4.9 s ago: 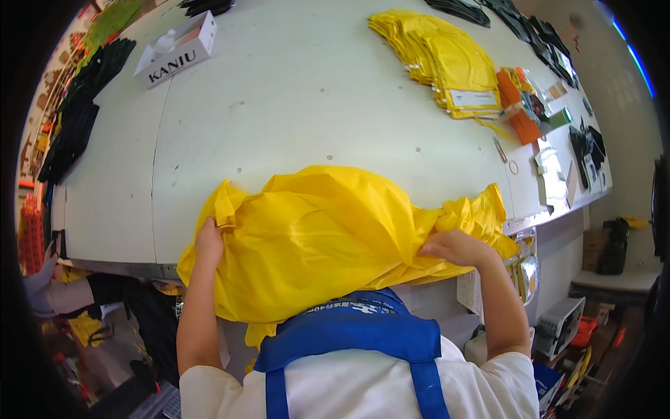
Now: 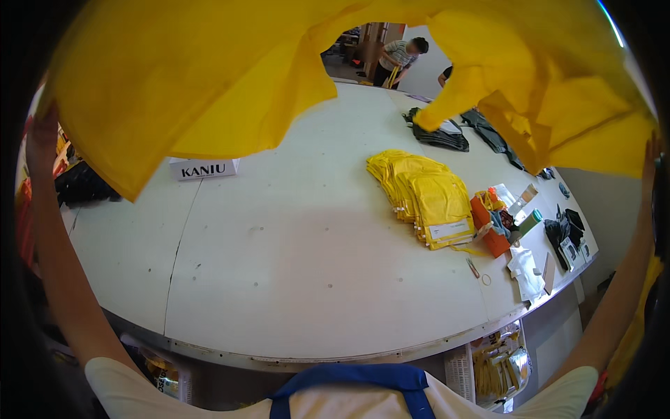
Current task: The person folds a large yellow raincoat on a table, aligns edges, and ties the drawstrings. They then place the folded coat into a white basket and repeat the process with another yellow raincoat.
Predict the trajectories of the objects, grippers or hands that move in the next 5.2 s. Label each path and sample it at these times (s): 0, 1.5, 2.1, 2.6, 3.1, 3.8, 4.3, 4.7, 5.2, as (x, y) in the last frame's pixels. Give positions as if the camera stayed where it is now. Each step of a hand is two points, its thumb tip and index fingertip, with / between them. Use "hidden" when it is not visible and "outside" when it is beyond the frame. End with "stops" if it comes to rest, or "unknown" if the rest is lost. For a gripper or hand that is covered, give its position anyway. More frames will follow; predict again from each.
large yellow raincoat: (304, 31) (365, 264) (346, 271) (322, 269) (339, 269) (375, 268) (369, 269) (352, 272) (321, 274)
left hand: (44, 129)/(52, 117) (409, 341)/(404, 333) (299, 335)/(282, 337) (313, 276)/(312, 276) (386, 349)/(395, 340) (428, 300)/(416, 284) (402, 319)/(412, 308) (372, 310)/(373, 295) (249, 332)/(247, 322)
right hand: (649, 162)/(639, 139) (452, 285)/(444, 273) (454, 275)/(451, 265) (344, 289)/(339, 294) (398, 297)/(383, 291) (440, 281)/(423, 278) (406, 298)/(411, 294) (405, 281)/(397, 282) (394, 346)/(377, 338)

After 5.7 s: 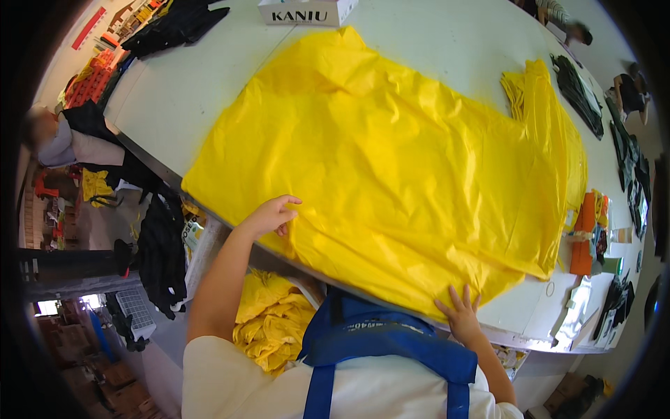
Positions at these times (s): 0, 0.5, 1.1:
large yellow raincoat: (382, 178) (394, 171) (399, 170)
left hand: (294, 206)/(295, 196) (315, 133)/(325, 126) (275, 90)/(275, 95)
right hand: (451, 317)/(437, 304) (522, 243)/(522, 232) (568, 153)/(573, 166)

